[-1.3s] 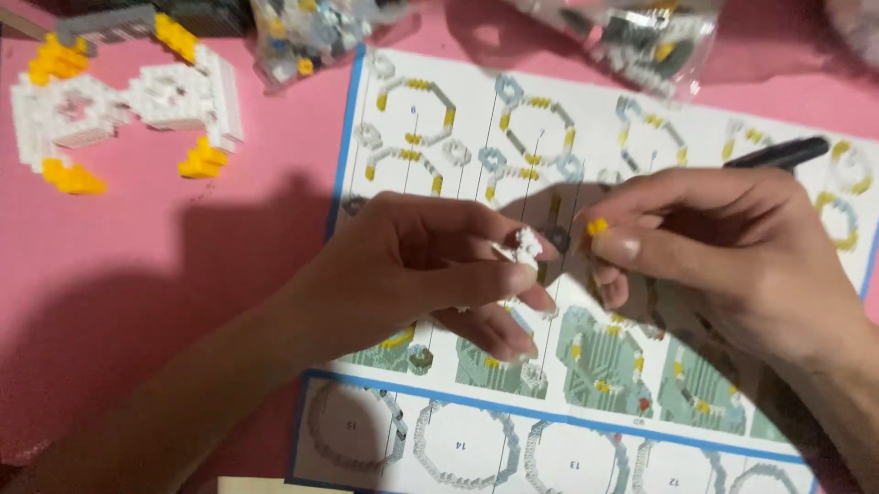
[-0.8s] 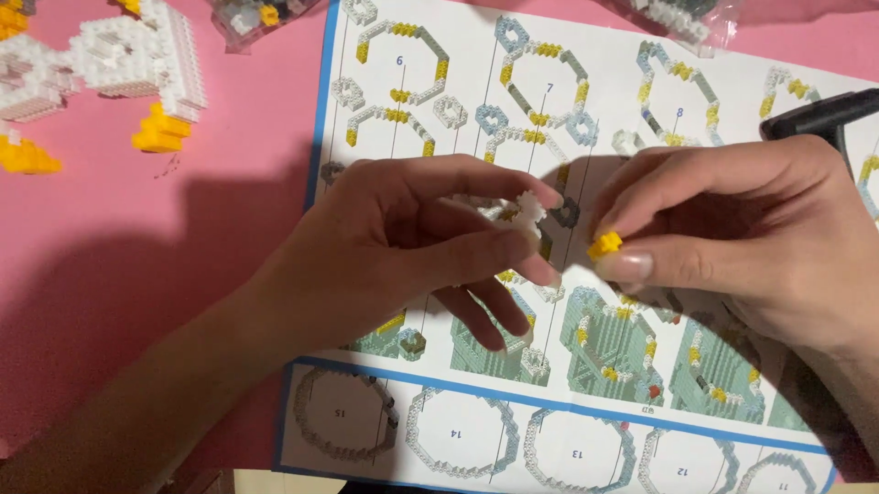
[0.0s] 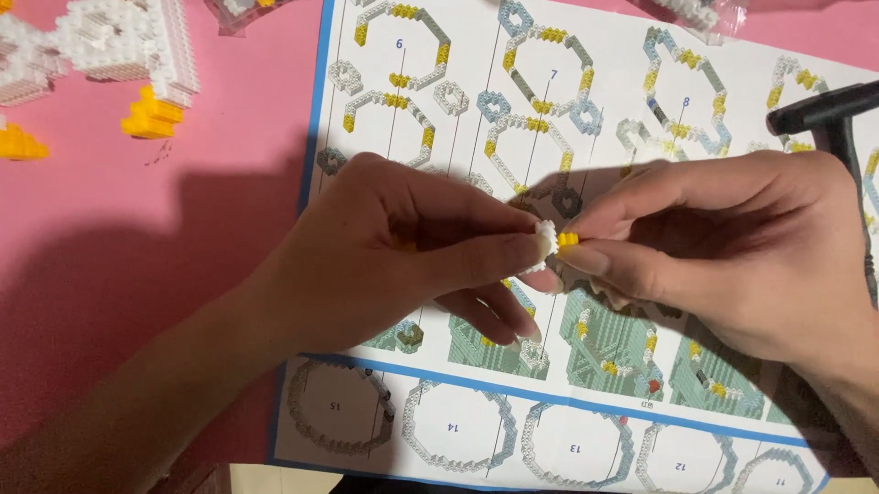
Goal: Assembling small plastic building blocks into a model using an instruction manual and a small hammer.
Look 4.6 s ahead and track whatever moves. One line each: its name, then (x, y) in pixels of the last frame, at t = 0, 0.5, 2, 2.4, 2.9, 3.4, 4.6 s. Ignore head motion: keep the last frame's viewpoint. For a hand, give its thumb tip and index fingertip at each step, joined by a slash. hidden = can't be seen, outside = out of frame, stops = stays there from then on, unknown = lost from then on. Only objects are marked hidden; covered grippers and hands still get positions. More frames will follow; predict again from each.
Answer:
white block assembly: (545, 243) (543, 257) (538, 268) (537, 266) (542, 267) (523, 275) hidden
small yellow block: (567, 240) (582, 241) (564, 256) (558, 255) (556, 251) (582, 256) (617, 241)
small black hammer: (838, 143) (838, 143) (838, 143) (838, 143) (838, 143) (838, 143) (734, 287)
left hand: (528, 257)/(555, 250) (527, 264)/(552, 263) (536, 286)/(551, 296) (534, 276)/(552, 302) (532, 278)/(555, 281) (550, 307)/(548, 260) (570, 355)/(587, 218)
right hand: (578, 257)/(583, 235) (609, 252)/(586, 224) (581, 255)/(568, 252) (569, 259)/(566, 259) (566, 258)/(560, 256) (850, 239)/(877, 174) (752, 355)/(764, 321)

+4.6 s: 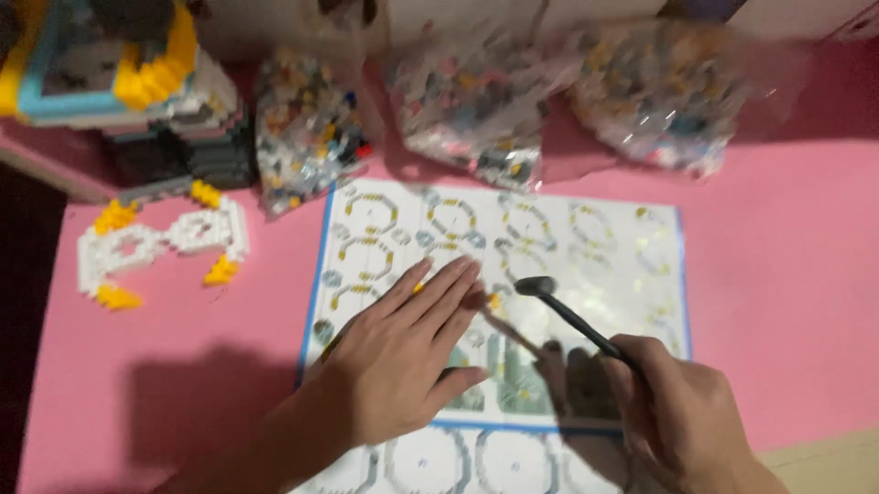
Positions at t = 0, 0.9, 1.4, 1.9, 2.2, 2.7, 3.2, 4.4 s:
white block assembly: hidden (436, 324) (445, 297) (456, 263) (452, 285) (438, 318) (435, 319) (440, 345)
small yellow block: (494, 301) (434, 306) (413, 253) (455, 248) (452, 273) (456, 283) (453, 282) (463, 309)
small black hammer: (580, 324) (622, 297) (622, 297) (622, 297) hidden hidden hidden hidden
small yellow block: hidden hidden hidden (732, 229) (494, 286) (493, 273) (473, 286) (476, 301)
left hand: (483, 374)/(478, 291) (447, 342)/(427, 310) (435, 278)/(427, 300) (461, 273)/(467, 266) (455, 299)/(462, 292) (447, 299)/(464, 297) (445, 297)/(464, 294) (455, 321)/(474, 310)
right hand: (608, 369)/(613, 346) (714, 103)/(716, 90) (705, 98)/(701, 94) (741, 253)/(715, 276) (497, 282)/(508, 280) (500, 278)/(494, 265) (479, 294)/(465, 279) (485, 304)/(469, 295)

